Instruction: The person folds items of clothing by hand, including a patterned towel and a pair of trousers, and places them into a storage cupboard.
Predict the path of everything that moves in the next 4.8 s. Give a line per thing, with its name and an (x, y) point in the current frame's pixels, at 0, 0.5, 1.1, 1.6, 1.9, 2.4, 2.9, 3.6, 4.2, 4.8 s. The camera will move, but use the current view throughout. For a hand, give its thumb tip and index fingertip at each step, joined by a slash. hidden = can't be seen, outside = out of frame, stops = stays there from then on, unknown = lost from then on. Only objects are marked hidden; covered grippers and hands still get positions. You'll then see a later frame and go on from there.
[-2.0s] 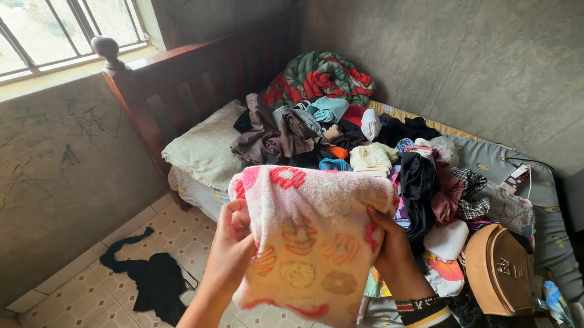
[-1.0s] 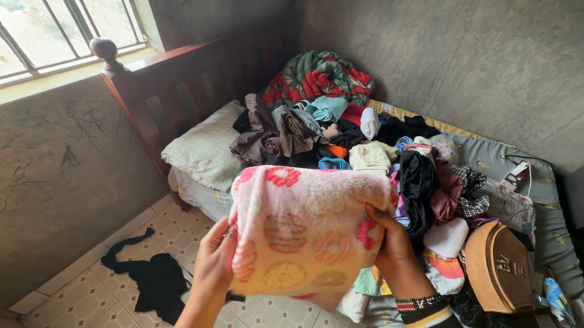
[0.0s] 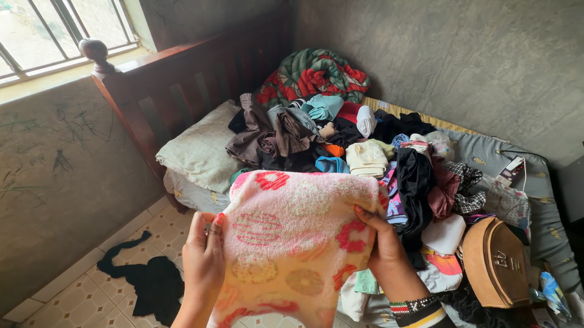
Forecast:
pink donut-patterned towel: (294, 244) (298, 238) (291, 226) (273, 231) (270, 231) (270, 221) (276, 215) (278, 215) (288, 253) (302, 259)
left hand: (219, 218)/(222, 225) (241, 231)/(230, 235) (235, 238)/(237, 218) (207, 219)/(215, 207) (197, 215)/(209, 203) (188, 213)/(190, 212) (197, 232)/(236, 213) (164, 239)/(208, 219) (192, 241)/(228, 238) (228, 254)/(234, 223)
right hand: (359, 211)/(356, 192) (359, 207)/(351, 194) (366, 204)/(351, 191) (338, 240)/(327, 228) (356, 235)/(330, 223) (352, 221)/(341, 218) (334, 232)/(325, 217) (349, 237)/(334, 217) (362, 240)/(345, 231) (338, 256)/(340, 221)

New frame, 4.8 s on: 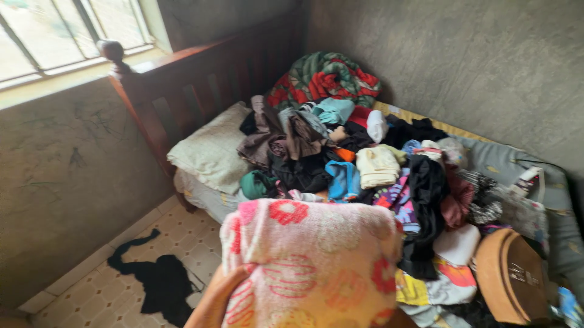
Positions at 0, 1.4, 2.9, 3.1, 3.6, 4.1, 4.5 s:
pink donut-patterned towel: (312, 264) (228, 267) (153, 307) (131, 302) outside outside outside
left hand: (237, 258)/(242, 225) (128, 303)/(144, 279) outside outside outside outside outside
right hand: (349, 262)/(351, 226) (272, 243)/(265, 229) (177, 229)/(168, 236) (158, 235)/(145, 243) (104, 296)/(94, 299) outside outside

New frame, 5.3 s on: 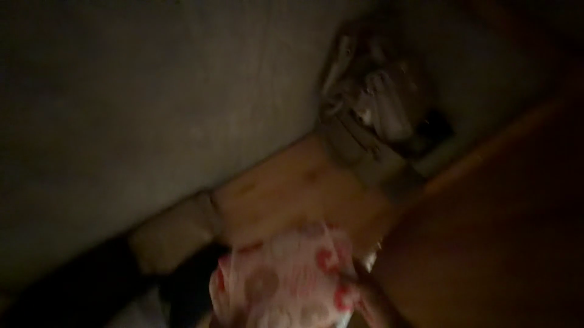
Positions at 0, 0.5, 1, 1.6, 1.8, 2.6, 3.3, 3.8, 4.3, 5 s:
pink donut-patterned towel: (283, 278) (263, 225) (258, 205) (256, 181) (252, 193) (252, 193) (252, 193) hidden hidden hidden
left hand: (241, 282)/(240, 270) (217, 245)/(215, 236) (256, 240)/(233, 212) (249, 212)/(257, 187) (259, 249)/(253, 210) outside/(244, 310) outside outside unknown
right hand: (340, 269)/(332, 249) (307, 212)/(306, 202) (296, 241)/(307, 207) (292, 212)/(276, 180) (293, 225)/(290, 194) (297, 321)/(298, 307) outside outside unknown

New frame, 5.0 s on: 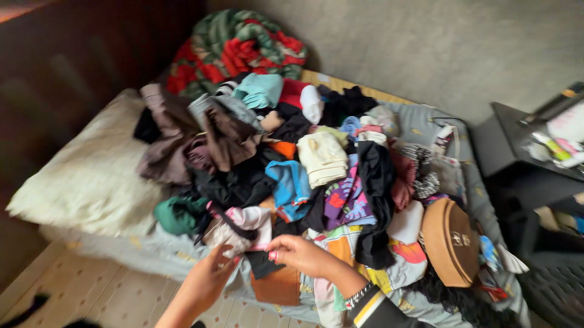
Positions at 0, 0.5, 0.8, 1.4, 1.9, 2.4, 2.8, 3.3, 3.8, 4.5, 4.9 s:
purple tree-patterned trousers: (345, 200) (345, 200) (345, 200) (338, 189) (354, 172) (374, 185) (363, 186) (342, 163) (295, 156) (278, 176) (291, 184)
left hand: (238, 261)/(232, 248) (278, 223)/(275, 217) (294, 195)/(292, 192) (309, 196)/(305, 194) (348, 206)/(329, 167) (353, 187)/(352, 177) (341, 164)/(348, 158) (289, 120)/(305, 118) (235, 117)/(250, 108) (185, 110)/(196, 103) (222, 112)/(230, 103)
right hand: (273, 253)/(266, 248) (314, 227)/(309, 227) (346, 206)/(343, 207) (327, 199)/(325, 200) (364, 171)/(358, 169) (380, 179)/(372, 177) (379, 214)/(370, 218) (354, 197)/(344, 188) (331, 198)/(354, 173) (324, 220)/(320, 204) (306, 227)/(310, 212)

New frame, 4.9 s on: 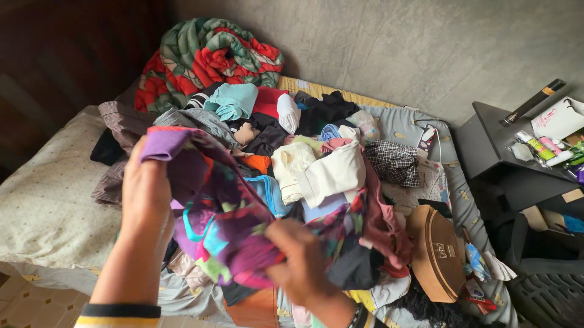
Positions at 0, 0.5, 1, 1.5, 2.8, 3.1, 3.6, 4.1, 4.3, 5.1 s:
purple tree-patterned trousers: (233, 219) (246, 255) (258, 266) (272, 261) outside outside outside (264, 320) (264, 327) outside
left hand: (157, 138)/(169, 127) (238, 203)/(246, 198) (251, 273)/(255, 243) (175, 300)/(181, 290) outside outside (257, 276)/(249, 291) (261, 301)/(271, 285) (259, 319)/(269, 298) (289, 304)/(288, 268)
right hand: (267, 260)/(270, 243) (246, 230)/(254, 174) (262, 199)/(261, 199) (352, 186)/(344, 178) (338, 215)/(324, 207) (312, 241)/(302, 246) outside/(253, 275) (314, 227)/(298, 218) (303, 228)/(286, 227) (284, 236)/(239, 262)

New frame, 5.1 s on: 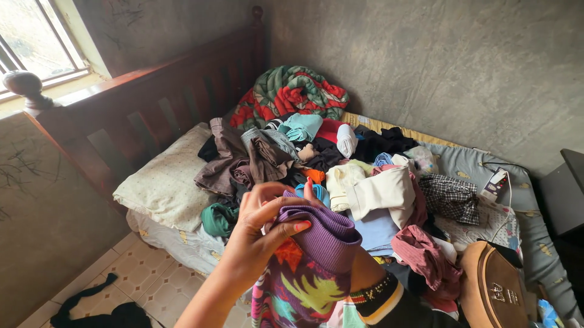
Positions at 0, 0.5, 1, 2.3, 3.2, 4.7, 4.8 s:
purple tree-patterned trousers: (306, 269) (281, 244) (288, 238) (282, 240) (291, 253) (274, 271) (275, 270)
left hand: (302, 228)/(305, 204) (286, 187)/(281, 167) (282, 207)/(273, 189) (291, 239)/(293, 217) (269, 220)/(270, 206) (236, 237)/(232, 225) (233, 237)/(229, 235)
right hand: (310, 199)/(277, 215) (311, 213)/(297, 207) (318, 206)/(308, 200) (300, 237)/(303, 205) (338, 220)/(324, 216) (327, 240)/(334, 230) (334, 236)/(342, 231)

